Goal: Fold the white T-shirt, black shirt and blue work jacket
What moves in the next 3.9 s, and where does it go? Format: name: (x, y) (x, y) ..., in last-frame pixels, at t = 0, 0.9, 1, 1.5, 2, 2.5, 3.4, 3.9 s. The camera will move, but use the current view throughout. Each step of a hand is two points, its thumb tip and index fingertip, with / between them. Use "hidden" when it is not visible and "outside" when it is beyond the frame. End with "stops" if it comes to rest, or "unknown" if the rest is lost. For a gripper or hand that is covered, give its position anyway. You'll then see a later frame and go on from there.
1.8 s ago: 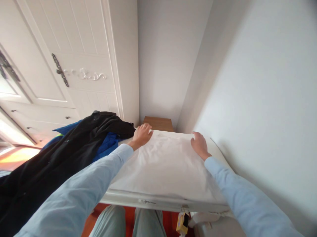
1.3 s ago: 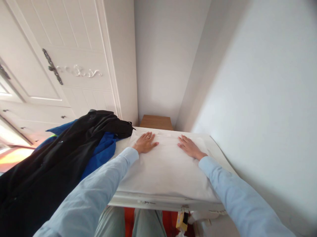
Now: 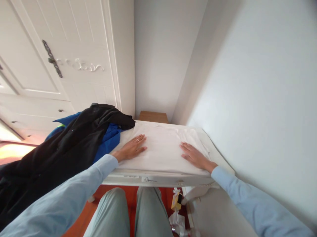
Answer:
white T-shirt: (163, 149) (163, 149) (163, 149) (170, 150) (174, 155) (183, 155) (193, 154) (198, 158)
left hand: (146, 148)/(146, 139) (143, 149)/(144, 140) (143, 149)/(144, 140) (144, 141)/(147, 135) (163, 157)/(157, 146) (169, 155)/(166, 146) (183, 183)/(181, 158) (187, 188)/(183, 159)
right hand: (181, 155)/(178, 145) (182, 143)/(180, 135) (178, 143)/(177, 135) (190, 154)/(192, 148) (165, 145)/(164, 137) (177, 136)/(180, 133) (194, 134)/(196, 131) (195, 136)/(196, 131)

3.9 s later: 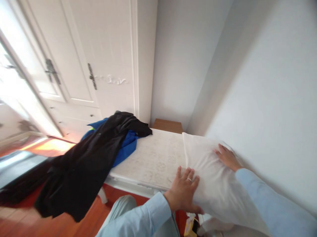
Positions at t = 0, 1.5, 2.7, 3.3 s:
white T-shirt: (218, 178) (216, 223) stops
black shirt: (92, 161) (132, 201) hidden hidden
left hand: (204, 212)/(199, 176) (116, 214)/(116, 210) unknown
right hand: (214, 150)/(215, 145) (139, 172)/(137, 176) outside/(128, 221) (175, 178)/(171, 173)

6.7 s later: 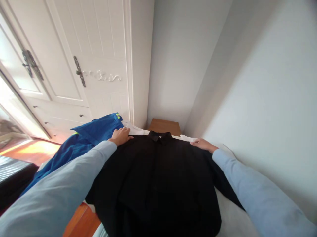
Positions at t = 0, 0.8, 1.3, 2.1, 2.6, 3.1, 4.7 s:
black shirt: (158, 181) (156, 187) (156, 170) (151, 175) (151, 175) (151, 175) (168, 183)
left hand: (133, 134)/(130, 131) (183, 173)/(179, 158) (207, 182)/(201, 165) (201, 179)/(201, 168) (196, 174)/(199, 164) (170, 157)/(175, 154) (82, 143)/(74, 144)
right hand: (187, 141)/(194, 145) (223, 169)/(233, 169) (237, 174)/(238, 172) (214, 141)/(214, 141) (189, 159)/(188, 154) (196, 157)/(189, 162) (189, 172)/(193, 168)

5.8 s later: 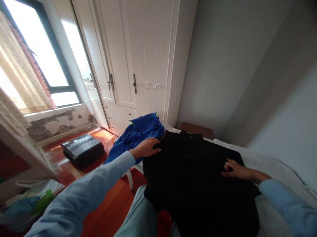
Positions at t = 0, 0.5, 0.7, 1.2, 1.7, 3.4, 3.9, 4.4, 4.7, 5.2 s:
black shirt: (198, 179) (193, 180) (183, 178) (175, 174) (183, 178) (185, 174) (182, 192) (181, 187) (180, 187) (184, 191)
left hand: (161, 150)/(162, 145) (148, 149)/(151, 147) (146, 149)/(151, 146) (146, 148)/(151, 146) (149, 147)/(150, 145) (150, 187)/(148, 187) (134, 206)/(133, 206) (131, 211)/(130, 212) (127, 211)/(128, 208) (127, 208)/(127, 203)
right hand: (220, 175)/(226, 172) (209, 161)/(215, 155) (178, 137)/(181, 138) (166, 127)/(167, 125) (167, 140)/(168, 134) outside/(214, 234) outside outside outside outside

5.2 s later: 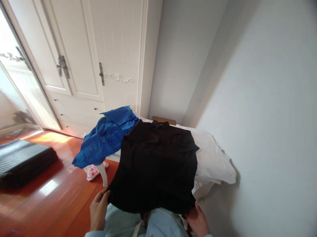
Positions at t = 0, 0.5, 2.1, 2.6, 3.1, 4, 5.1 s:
black shirt: (158, 166) (158, 166) hidden (157, 170) (159, 155) (162, 136) (162, 138)
left hand: (110, 190)/(108, 189) (103, 191)/(103, 190) unknown
right hand: (196, 201)/(190, 200) (198, 205)/(198, 195) unknown

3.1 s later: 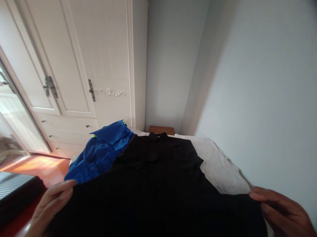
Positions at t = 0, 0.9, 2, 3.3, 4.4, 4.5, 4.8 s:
black shirt: (158, 184) (161, 153) (161, 155) (159, 149) stops
right hand: (256, 202)/(253, 198) (189, 143)/(192, 142) (186, 141)/(188, 141) (174, 142)/(174, 139) (199, 166)/(201, 158) (198, 165)/(199, 157) (202, 164)/(202, 159)

